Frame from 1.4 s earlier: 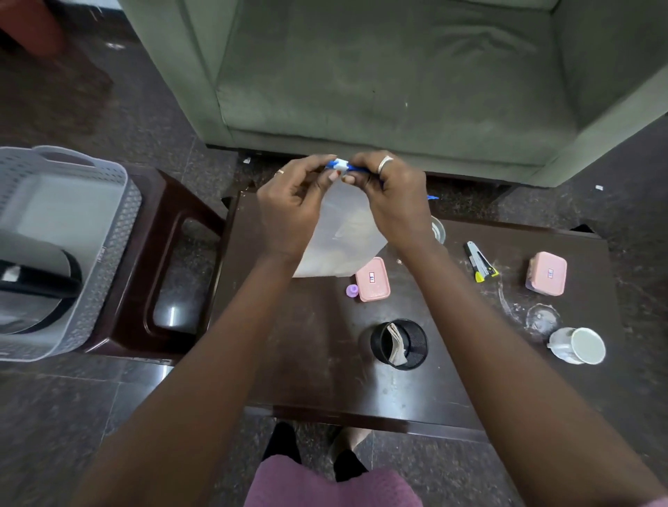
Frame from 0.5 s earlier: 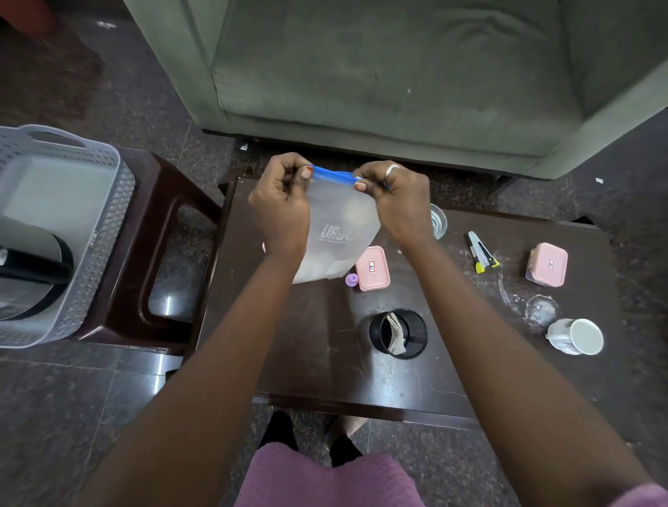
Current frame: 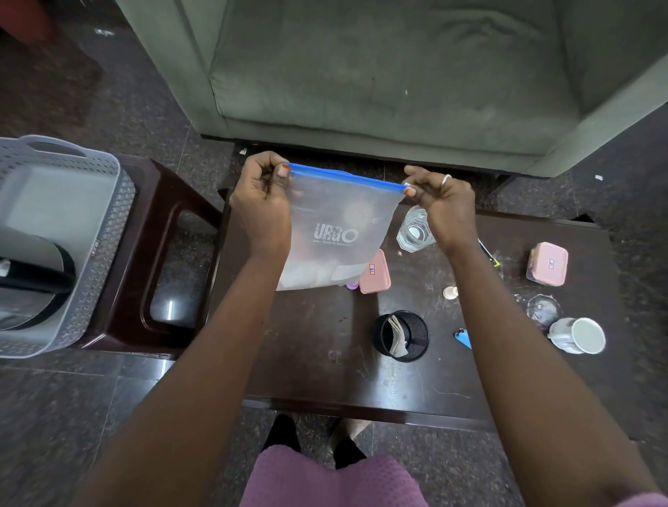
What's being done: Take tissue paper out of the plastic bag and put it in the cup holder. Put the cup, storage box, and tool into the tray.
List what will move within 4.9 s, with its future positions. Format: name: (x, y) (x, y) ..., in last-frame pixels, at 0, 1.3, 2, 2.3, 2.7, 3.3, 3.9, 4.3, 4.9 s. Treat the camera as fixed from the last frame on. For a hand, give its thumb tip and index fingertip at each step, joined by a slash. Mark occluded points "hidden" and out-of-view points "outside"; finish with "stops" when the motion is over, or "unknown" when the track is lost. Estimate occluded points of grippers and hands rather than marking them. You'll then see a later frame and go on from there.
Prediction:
clear zip plastic bag: (336, 228) (304, 228) (280, 328) stops
black cup holder: (401, 336) (401, 336) (401, 336) (401, 336) (403, 326) (406, 322) (412, 317) (447, 298) (499, 264)
folded white tissue paper: (398, 336) (398, 336) (398, 336) (396, 330) (394, 323) (398, 324) (406, 317) (438, 301) (489, 265)
left hand: (278, 169)/(284, 159) (250, 193)/(254, 194) (243, 305)/(245, 289) (283, 311)/(293, 289) (387, 357)/(385, 302) (409, 352)/(407, 308) (408, 347)/(412, 303) (447, 328)/(437, 285) (496, 295)/(482, 248)
right hand: (406, 193)/(402, 178) (356, 211)/(355, 212) (320, 310)/(325, 305) (385, 306)/(389, 304) (395, 335)/(398, 338) (420, 327)/(418, 320) (417, 321)/(414, 321) (472, 299)/(464, 290) (492, 300)/(478, 240)

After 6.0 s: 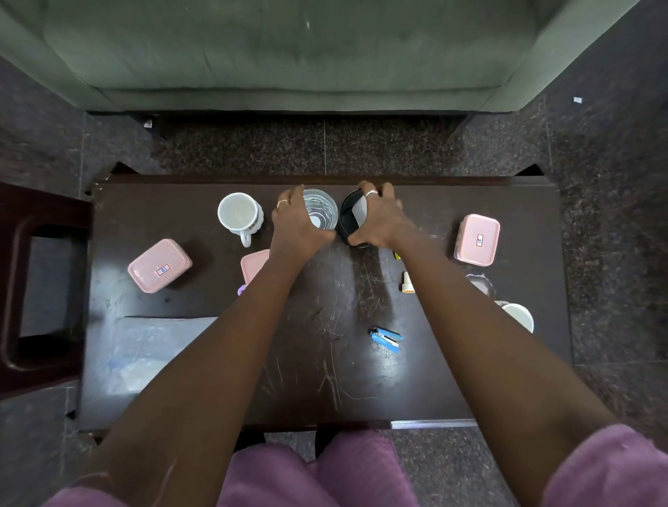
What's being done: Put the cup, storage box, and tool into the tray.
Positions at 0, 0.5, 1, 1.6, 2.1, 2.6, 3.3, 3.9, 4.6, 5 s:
white mug: (240, 213) (240, 213) (240, 213) (240, 213) (243, 210) (244, 208) (119, 217) outside outside outside
white mug: (518, 317) (518, 317) (518, 317) (518, 317) (505, 314) (494, 316) (231, 278) outside outside outside
left hand: (333, 230)/(299, 184) (332, 230)/(295, 188) (334, 230)/(295, 187) (303, 244)/(283, 209) (265, 227)/(215, 195) (260, 217)/(226, 196) (116, 226)/(74, 205) outside outside outside
right hand: (351, 242)/(359, 188) (348, 241)/(359, 186) (346, 238)/(359, 182) (376, 257)/(399, 230) (472, 303)/(526, 306) (478, 312)/(508, 303) (210, 290)/(205, 258) outside outside outside

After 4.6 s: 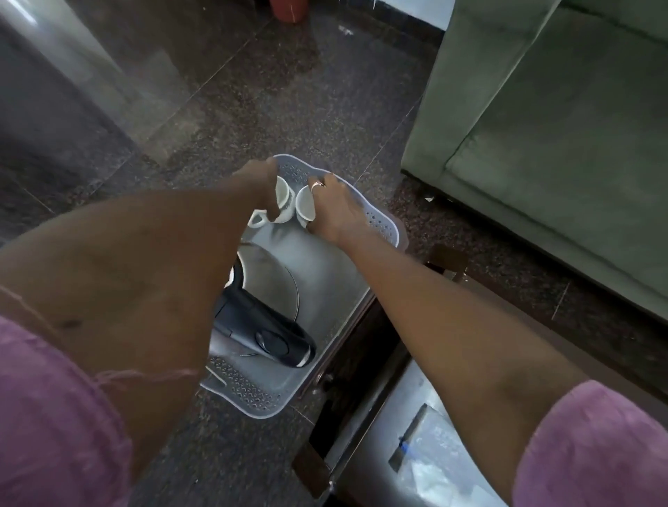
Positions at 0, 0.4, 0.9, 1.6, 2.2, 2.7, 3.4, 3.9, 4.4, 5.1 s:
white mug: (280, 200) (276, 204) (266, 199) stops
pink storage box: (511, 394) (511, 394) (511, 394) (513, 395) (518, 355) (347, 242) (334, 284) (328, 276) (308, 262) (321, 268)
pink storage box: (605, 476) (605, 476) (605, 476) (594, 461) (588, 392) (403, 227) (340, 234) (344, 233) (360, 239) (361, 243)
left hand: (275, 221)/(268, 176) (275, 230)/(271, 184) (362, 207)/(360, 182) (498, 427)/(489, 360) (503, 374)/(487, 331) (338, 269)/(304, 225) (311, 248)/(305, 242) (316, 247)/(307, 256) (294, 244)/(275, 239) (321, 212)/(311, 193)
right hand: (310, 220)/(313, 189) (312, 210)/(310, 178) (375, 249)/(384, 226) (579, 447)/(608, 436) (562, 403)/(618, 381) (385, 252)/(415, 191) (333, 254)/(353, 216) (344, 242)/(359, 210) (336, 253)/(337, 248) (383, 246)/(375, 235)

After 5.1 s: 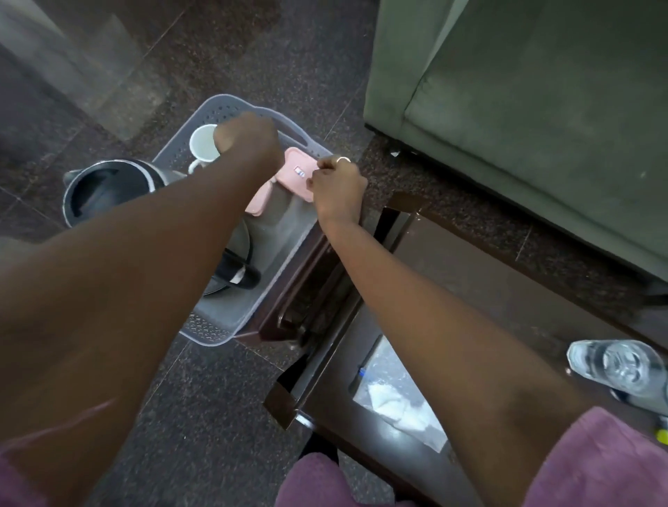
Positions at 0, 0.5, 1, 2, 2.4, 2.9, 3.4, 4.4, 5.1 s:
pink storage box: outside outside outside outside outside outside (565, 251) (280, 206) (280, 224)
grey and yellow stapler: (662, 433) (662, 433) (662, 433) outside outside outside (512, 212) (267, 140) (294, 184)
left hand: (261, 147)/(251, 131) (488, 271)/(463, 265) outside/(658, 444) outside outside outside (513, 230)/(490, 188) (265, 149)/(245, 139) (273, 188)/(265, 176)
right hand: (324, 177)/(317, 168) (499, 295)/(489, 294) outside/(664, 472) outside outside outside (538, 284)/(570, 237) (310, 219)/(278, 177) (303, 182)/(292, 171)

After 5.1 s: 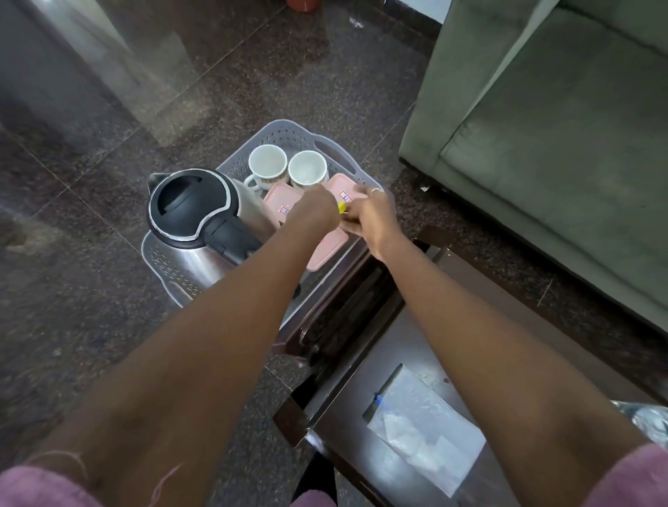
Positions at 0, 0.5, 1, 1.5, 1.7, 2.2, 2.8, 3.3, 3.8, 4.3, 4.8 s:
grey and yellow stapler: (340, 208) (310, 250) (304, 275) (301, 276) (301, 285) stops
small blue stapler: outside outside outside outside outside outside outside outside outside (556, 474) (405, 290)
small purple bottle: (528, 434) (528, 434) (528, 434) (528, 434) (528, 434) (528, 434) (528, 434) (528, 434) (533, 437) (516, 412) (359, 278)
left hand: (321, 209)/(314, 197) (314, 219)/(307, 208) (307, 227)/(314, 209) (292, 219)/(301, 201) (285, 221)/(296, 207) (304, 227)/(310, 218) (510, 392)/(509, 389) outside/(601, 501) (550, 462)/(550, 429) (528, 415)/(520, 411) (367, 286)/(359, 280)
right hand: (350, 207)/(341, 196) (330, 238)/(314, 224) (312, 255)/(307, 243) (317, 262)/(310, 249) (316, 266)/(308, 259) (343, 253)/(325, 243) (523, 398)/(505, 393) outside outside (564, 492)/(568, 473) (401, 306)/(410, 291)

